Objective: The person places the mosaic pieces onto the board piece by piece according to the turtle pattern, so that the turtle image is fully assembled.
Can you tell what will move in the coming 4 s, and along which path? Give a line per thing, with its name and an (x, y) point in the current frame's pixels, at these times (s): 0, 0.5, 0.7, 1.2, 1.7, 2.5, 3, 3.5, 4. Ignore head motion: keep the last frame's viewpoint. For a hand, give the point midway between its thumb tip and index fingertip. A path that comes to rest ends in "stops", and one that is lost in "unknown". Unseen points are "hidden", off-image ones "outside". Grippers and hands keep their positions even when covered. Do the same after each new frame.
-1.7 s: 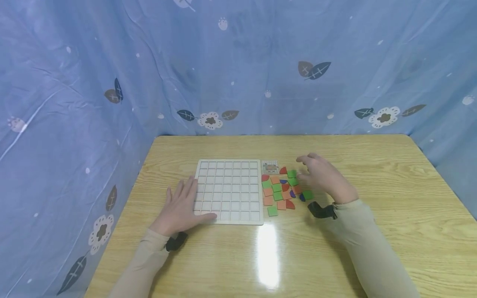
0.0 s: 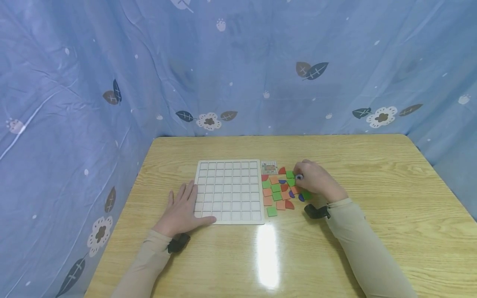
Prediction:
white eye tile: (300, 176) (295, 174) (285, 173) (256, 172) (234, 174) (204, 171) stops
right hand: (299, 178) (293, 177) (282, 176) (255, 176) (232, 177) (204, 173) stops

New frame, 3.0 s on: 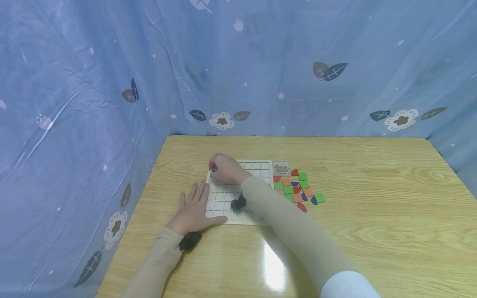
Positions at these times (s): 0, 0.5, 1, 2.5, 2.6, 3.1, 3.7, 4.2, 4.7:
right hand: (212, 172) (212, 171) (213, 172) (274, 167) (278, 167) (291, 168) (293, 174) stops

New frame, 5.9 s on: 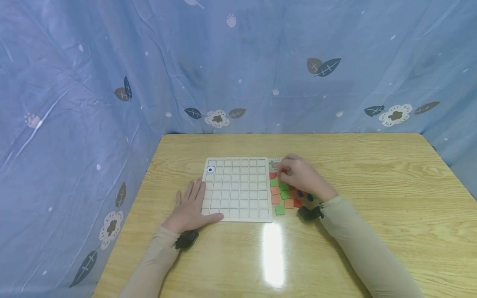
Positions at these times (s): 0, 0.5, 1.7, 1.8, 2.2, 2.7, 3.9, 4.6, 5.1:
red quarter-circle tile: (285, 171) (259, 170) (218, 168) stops
right hand: (281, 175) (254, 175) (217, 173) (217, 172) (216, 172) (216, 172) (238, 170) (269, 174) (292, 170)

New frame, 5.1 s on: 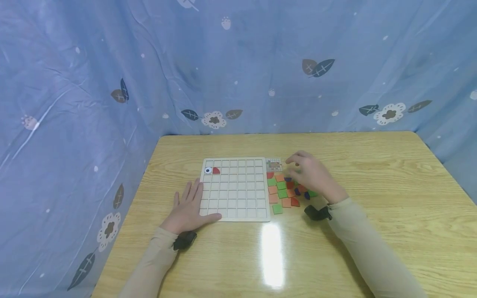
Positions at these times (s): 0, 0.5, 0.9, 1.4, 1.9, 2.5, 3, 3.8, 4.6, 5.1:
green square tile: (300, 174) (300, 174) (302, 174) (301, 175) (301, 176) (289, 175) (266, 177) (222, 176) (207, 174) (207, 176)
right hand: (289, 169) (300, 174) (300, 177) (300, 178) (300, 179) (287, 179) (262, 181) (220, 180) (205, 178) (204, 181)

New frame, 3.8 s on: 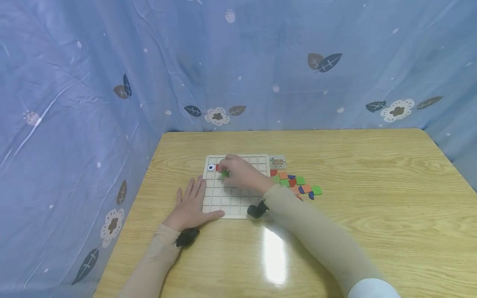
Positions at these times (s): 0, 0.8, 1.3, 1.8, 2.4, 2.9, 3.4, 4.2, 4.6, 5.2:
green square tile: (225, 173) (211, 172) stops
right hand: (223, 177) (208, 175) (207, 178) (207, 178) (215, 171) (233, 172) (250, 177) (277, 176) (275, 181) (278, 182)

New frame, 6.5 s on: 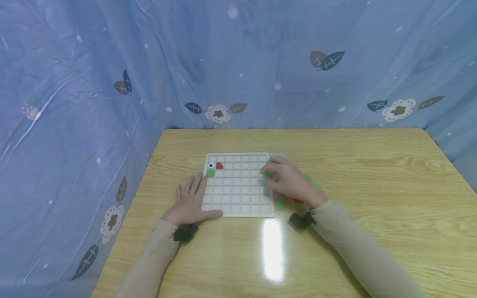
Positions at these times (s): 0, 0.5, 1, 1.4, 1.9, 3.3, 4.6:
green square tile: (271, 175) (243, 171) (223, 170) (219, 171) stops
right hand: (265, 178) (241, 174) (221, 174) (216, 175) (216, 175) (227, 176) (280, 182)

